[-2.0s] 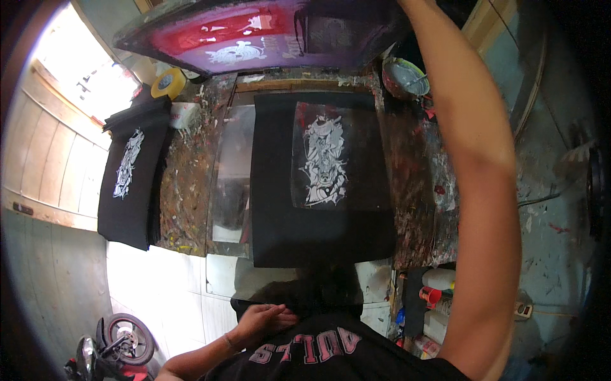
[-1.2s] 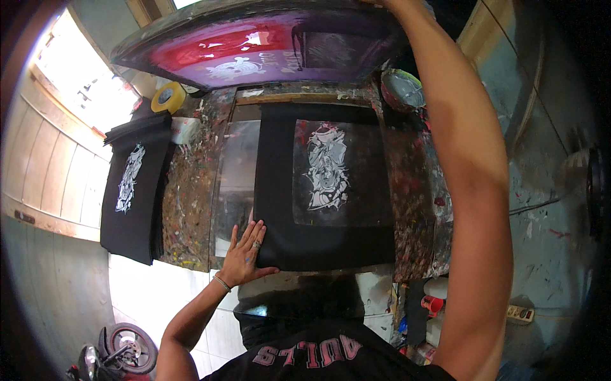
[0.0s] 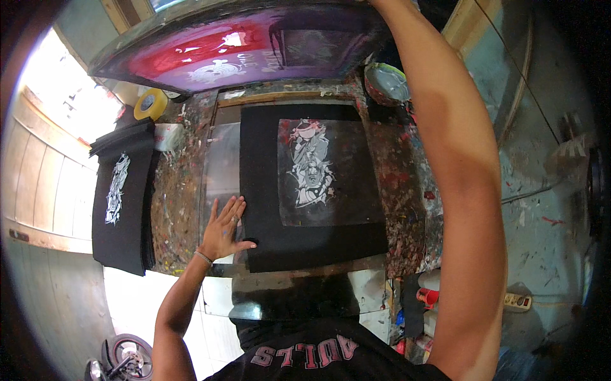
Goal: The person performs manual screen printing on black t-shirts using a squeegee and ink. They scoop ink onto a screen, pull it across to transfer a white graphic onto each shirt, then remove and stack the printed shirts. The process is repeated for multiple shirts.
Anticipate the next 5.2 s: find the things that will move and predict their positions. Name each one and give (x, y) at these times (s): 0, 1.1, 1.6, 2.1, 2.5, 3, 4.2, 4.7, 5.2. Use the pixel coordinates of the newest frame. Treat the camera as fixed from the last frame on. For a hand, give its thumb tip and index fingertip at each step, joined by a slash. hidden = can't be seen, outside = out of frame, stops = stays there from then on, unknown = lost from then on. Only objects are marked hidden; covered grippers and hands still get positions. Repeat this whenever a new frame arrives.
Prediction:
screen printing frame with purple and red mesh: (248, 46) (246, 46) (243, 48) (242, 61) (241, 70) (244, 48) stops

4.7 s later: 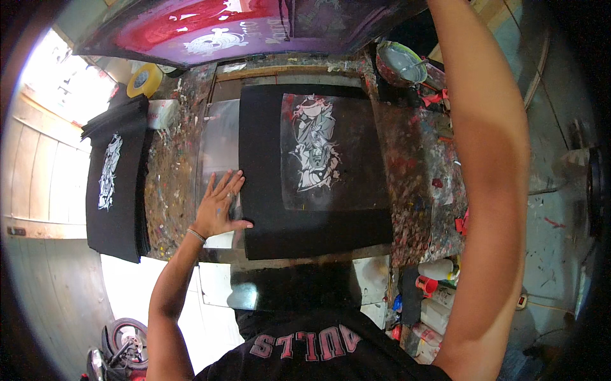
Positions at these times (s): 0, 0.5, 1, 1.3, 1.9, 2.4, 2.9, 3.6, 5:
screen printing frame with purple and red mesh: (246, 21) (248, 20) (248, 20) (248, 18) (249, 19) (250, 18) (249, 19) (249, 19) (248, 45)
black fabric piece with white graphic: (314, 172) (313, 172) (313, 172) (313, 172) (314, 172) (314, 172) (314, 172) hidden (313, 235)
right hand: outside outside outside outside outside outside outside outside outside/(355, 8)

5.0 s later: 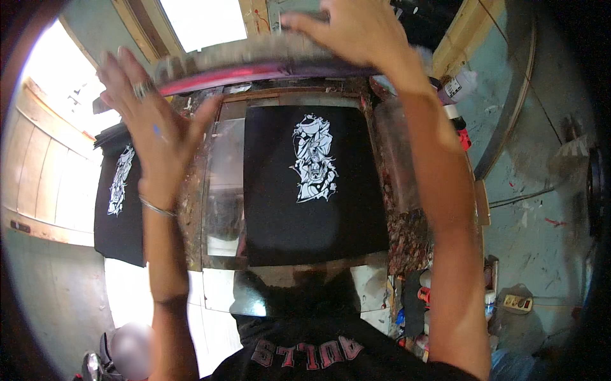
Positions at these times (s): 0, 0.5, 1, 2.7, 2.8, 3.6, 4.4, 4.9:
screen printing frame with purple and red mesh: (250, 69) (268, 147) stops
wooden squeegee: hidden (314, 203) (314, 169) (317, 177) (317, 176) (315, 104) (313, 109) (312, 179)
left hand: (242, 114)/(210, 80) (256, 226)/(245, 212) (258, 228)/(246, 219) (259, 229)/(247, 218) stops
right hand: (288, 26)/(341, 31) (327, 213)/(325, 201) (329, 170)/(322, 163) (334, 178)/(325, 168) (334, 178)/(325, 169) (328, 104)/(319, 93) (325, 106)/(312, 100) (327, 181)/(317, 174)

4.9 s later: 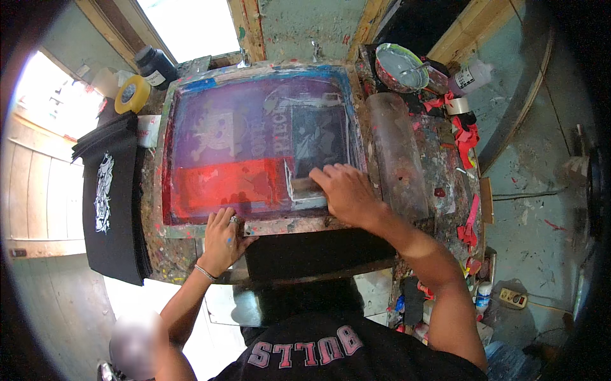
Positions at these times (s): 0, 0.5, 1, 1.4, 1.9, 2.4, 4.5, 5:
screen printing frame with purple and red mesh: (260, 148) (262, 151) (260, 150) (231, 117) (253, 45) (248, 36) hidden hidden
wooden squeegee: (313, 184) (304, 115) (321, 203) (333, 68) hidden hidden hidden hidden
transparent plastic film: (396, 154) (396, 154) (396, 154) (396, 154) (418, 160) (442, 174) hidden hidden
black fabric piece with white graphic: (317, 253) (317, 253) (317, 253) (317, 253) (317, 253) (314, 183) (214, 316) (211, 367)
left hand: (254, 237)/(240, 222) (251, 242)/(237, 226) (254, 237)/(240, 221) (186, 147)/(148, 116) (424, 194)/(412, 185) (244, 151)/(232, 143) (214, 361)/(218, 360) (193, 366)/(194, 369)
right hand: (331, 186)/(319, 178) (317, 115)/(309, 109) (331, 203)/(326, 193) (320, 84)/(369, 71) outside outside unknown

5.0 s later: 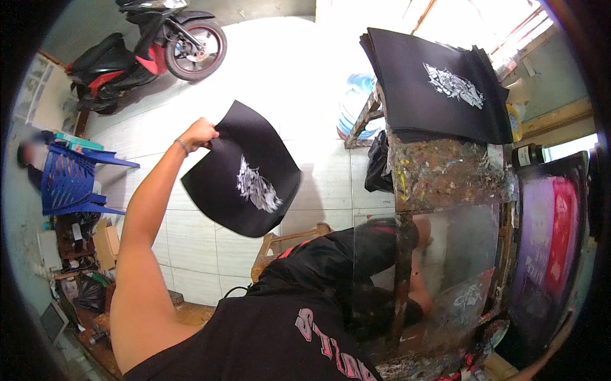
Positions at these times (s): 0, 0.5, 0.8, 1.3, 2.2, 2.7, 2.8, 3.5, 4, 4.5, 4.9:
screen printing frame with purple and red mesh: hidden hidden (545, 266) (533, 248) (549, 242) (559, 263) (559, 264) (554, 253) (552, 251) stops
black fabric piece with white graphic: (243, 173) (276, 81) (299, 65) (304, 61) stops
black fabric piece with white graphic: (439, 86) (439, 86) (439, 86) (439, 86) (449, 87) (449, 88) (449, 85) (463, 110) (428, 196) (415, 186) (423, 194)
black fabric piece with white graphic: hidden hidden hidden hidden hidden hidden hidden hidden (449, 106) (428, 73) (424, 92)
left hand: (218, 133)/(215, 134) (252, 70)/(249, 71) (256, 83)/(254, 87) (282, 166)/(278, 173) (434, 119)/(432, 106) (435, 118)/(434, 109) (435, 116)/(432, 109) (437, 135)/(436, 127) (407, 260)/(402, 254) (457, 152)/(474, 152) (459, 151)/(465, 152)

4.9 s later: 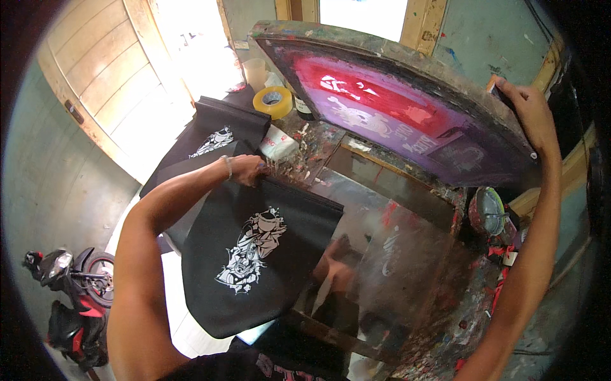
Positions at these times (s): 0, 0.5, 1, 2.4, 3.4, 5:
screen printing frame with purple and red mesh: (393, 110) (398, 112) (411, 117) (394, 108) (402, 109) (402, 106)
black fabric piece with white graphic: (253, 252) (248, 258) (275, 245) (286, 238) stops
black fabric piece with white graphic: (186, 195) (188, 178) (198, 170) (206, 213) (198, 207) (182, 202)
left hand: (250, 188)/(260, 178) (227, 217)/(234, 205) (308, 180)/(314, 174) (199, 231)/(186, 224) (174, 231)/(169, 228) (199, 176)/(190, 175)
right hand: (497, 78)/(511, 108) (502, 83)/(507, 99) (494, 72)/(512, 98) (500, 80)/(510, 97) (508, 87)/(510, 97) (507, 80)/(507, 89)

